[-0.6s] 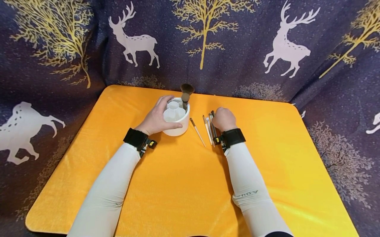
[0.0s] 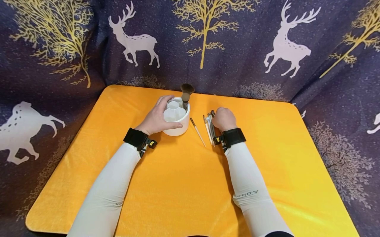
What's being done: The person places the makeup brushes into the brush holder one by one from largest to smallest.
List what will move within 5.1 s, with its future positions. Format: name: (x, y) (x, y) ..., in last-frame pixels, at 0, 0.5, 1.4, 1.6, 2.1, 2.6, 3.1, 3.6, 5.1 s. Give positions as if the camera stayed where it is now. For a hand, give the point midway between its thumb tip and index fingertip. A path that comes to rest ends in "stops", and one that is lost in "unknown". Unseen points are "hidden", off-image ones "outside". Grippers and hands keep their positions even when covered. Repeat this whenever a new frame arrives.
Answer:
makeup brush with flat dark bristles: (216, 124) (216, 122) (216, 117) (216, 115) (216, 111) (216, 110) (215, 110) (215, 110) (214, 106)
right hand: (217, 121) (216, 120) (215, 116) (215, 114) (213, 107) (214, 107) (213, 106) (213, 106) (213, 102)

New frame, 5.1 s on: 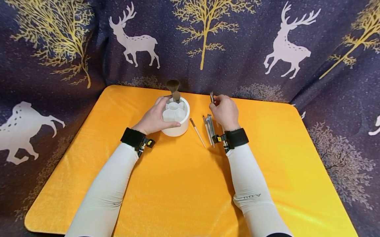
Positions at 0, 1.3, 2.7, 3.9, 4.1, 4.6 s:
makeup brush with flat dark bristles: (214, 107) (205, 99) (196, 96) (186, 109) stops
right hand: (213, 102) (205, 96) (198, 93) (189, 97) (190, 97) (196, 94)

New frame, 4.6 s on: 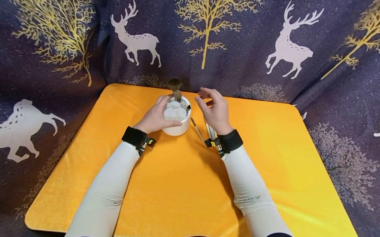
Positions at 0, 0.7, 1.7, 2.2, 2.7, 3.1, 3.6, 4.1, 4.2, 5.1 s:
right hand: (198, 93) (204, 92) (214, 93) (219, 95) (221, 101) (222, 105) (222, 114) (222, 121) stops

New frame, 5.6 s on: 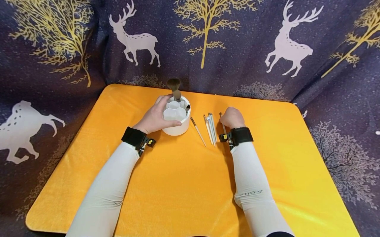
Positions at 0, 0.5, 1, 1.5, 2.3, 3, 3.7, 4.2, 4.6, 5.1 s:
slim white brush with small brown tip: (224, 127) (224, 127) (224, 126) (222, 123) (219, 116) (216, 108) (210, 102) (207, 99) (203, 98) (199, 98)
right hand: (223, 122) (223, 121) (223, 121) (221, 117) (218, 109) (216, 98) (211, 94) (208, 92) (205, 91) (201, 92)

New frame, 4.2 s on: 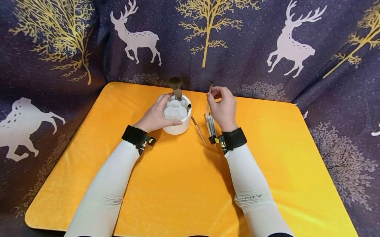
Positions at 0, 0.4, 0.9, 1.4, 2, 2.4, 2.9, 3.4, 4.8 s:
slim white brush with small brown tip: (208, 98) (204, 98) (200, 97) (197, 97) (194, 98) (192, 100) (181, 101) stops
right hand: (210, 91) (206, 91) (203, 91) (202, 91) (198, 93) (194, 95) (194, 95) (196, 93) (201, 92)

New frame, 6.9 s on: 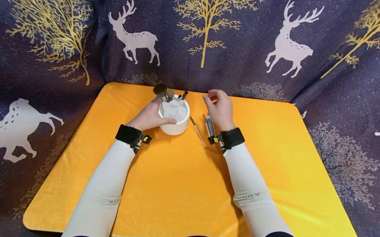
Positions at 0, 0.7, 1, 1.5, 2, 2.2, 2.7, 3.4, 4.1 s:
right hand: (206, 94) (210, 103) (211, 109) (212, 117) (216, 120) stops

